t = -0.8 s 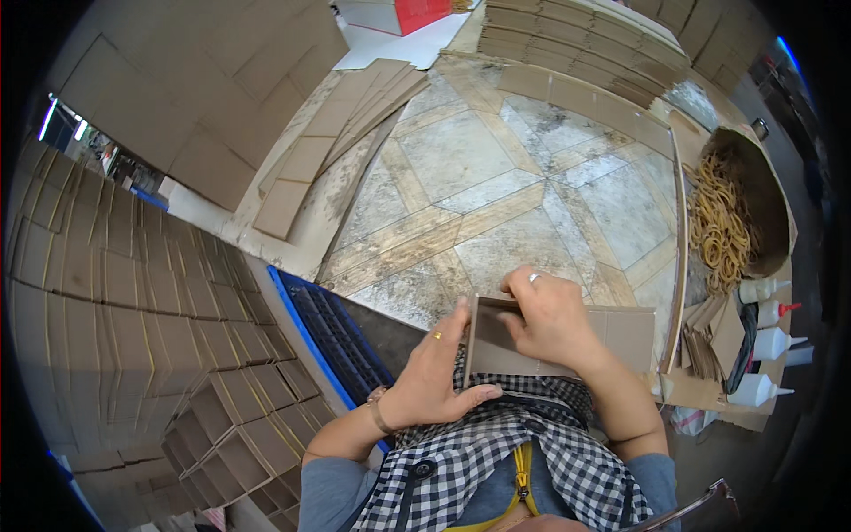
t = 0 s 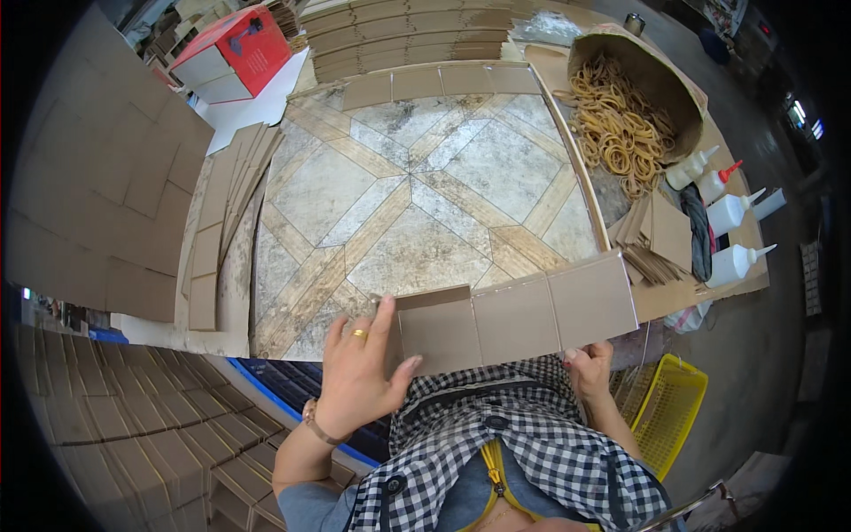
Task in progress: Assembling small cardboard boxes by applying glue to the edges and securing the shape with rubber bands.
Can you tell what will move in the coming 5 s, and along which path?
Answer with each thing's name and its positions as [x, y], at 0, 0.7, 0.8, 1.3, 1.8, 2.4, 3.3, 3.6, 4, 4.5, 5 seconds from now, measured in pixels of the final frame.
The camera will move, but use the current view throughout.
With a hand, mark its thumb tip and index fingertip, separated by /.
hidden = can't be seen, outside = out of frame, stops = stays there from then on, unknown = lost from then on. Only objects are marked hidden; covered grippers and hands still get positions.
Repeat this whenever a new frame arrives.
small brown cardboard box: [505, 321] [514, 268] [497, 279] [501, 276] [503, 282] [509, 282] [509, 282] [509, 288] [493, 297] [496, 302] [501, 282]
yellow rubber band: hidden hidden hidden hidden [620, 150] [575, 140] [504, 256] [506, 269] [484, 250] [498, 240] hidden
yellow rubber band: hidden hidden hidden hidden hidden hidden hidden hidden hidden [608, 187] [563, 217]
left hand: [415, 363]/[390, 297] [492, 314]/[458, 238] [469, 331]/[443, 250] [464, 338]/[450, 279] [453, 345]/[433, 278] [408, 278]/[397, 237] [453, 259]/[455, 255] [453, 280]/[445, 231] [425, 259]/[434, 239] [438, 296]/[426, 269] [472, 339]/[471, 312]
right hand: [570, 348]/[569, 334] [552, 302]/[551, 271] [539, 312]/[528, 268] [642, 165]/[640, 164] [630, 148]/[630, 144] [584, 127]/[586, 129] [542, 244]/[540, 241] [555, 254]/[532, 225] [533, 239]/[512, 233] [543, 251]/[540, 278] [603, 180]/[600, 179]

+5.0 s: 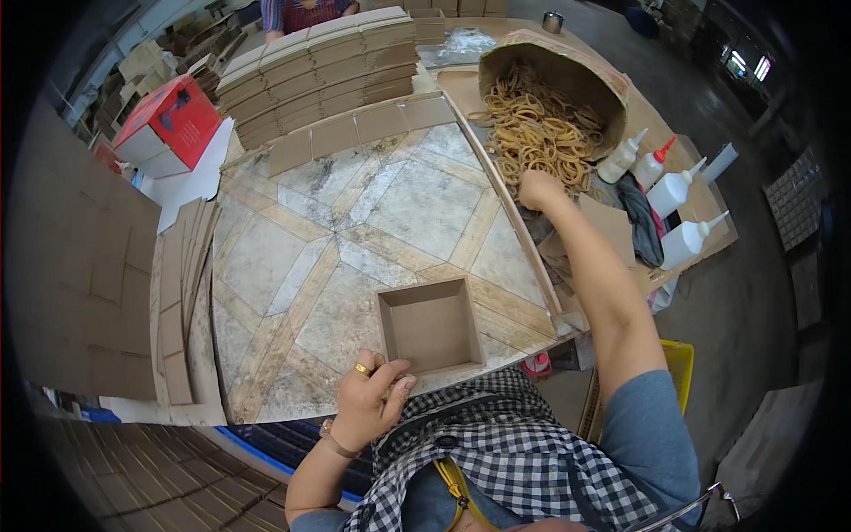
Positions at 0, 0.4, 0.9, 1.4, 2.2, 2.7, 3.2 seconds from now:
small brown cardboard box: [428, 326] [418, 328] [418, 328] [418, 328] [426, 328] [413, 344] outside
yellow rubber band: [471, 256] [408, 312] [393, 362] [434, 363] [393, 336] hidden hidden
left hand: [412, 383]/[406, 359] [412, 329]/[402, 288] [395, 371]/[397, 351] [380, 365]/[372, 291] [396, 343]/[386, 289] [409, 328]/[356, 281] outside
right hand: [531, 192]/[529, 191] [420, 301]/[416, 286] [413, 367]/[394, 347] [500, 334]/[481, 280] [490, 299]/[469, 259] [482, 289]/[455, 270] [331, 423]/[330, 414]

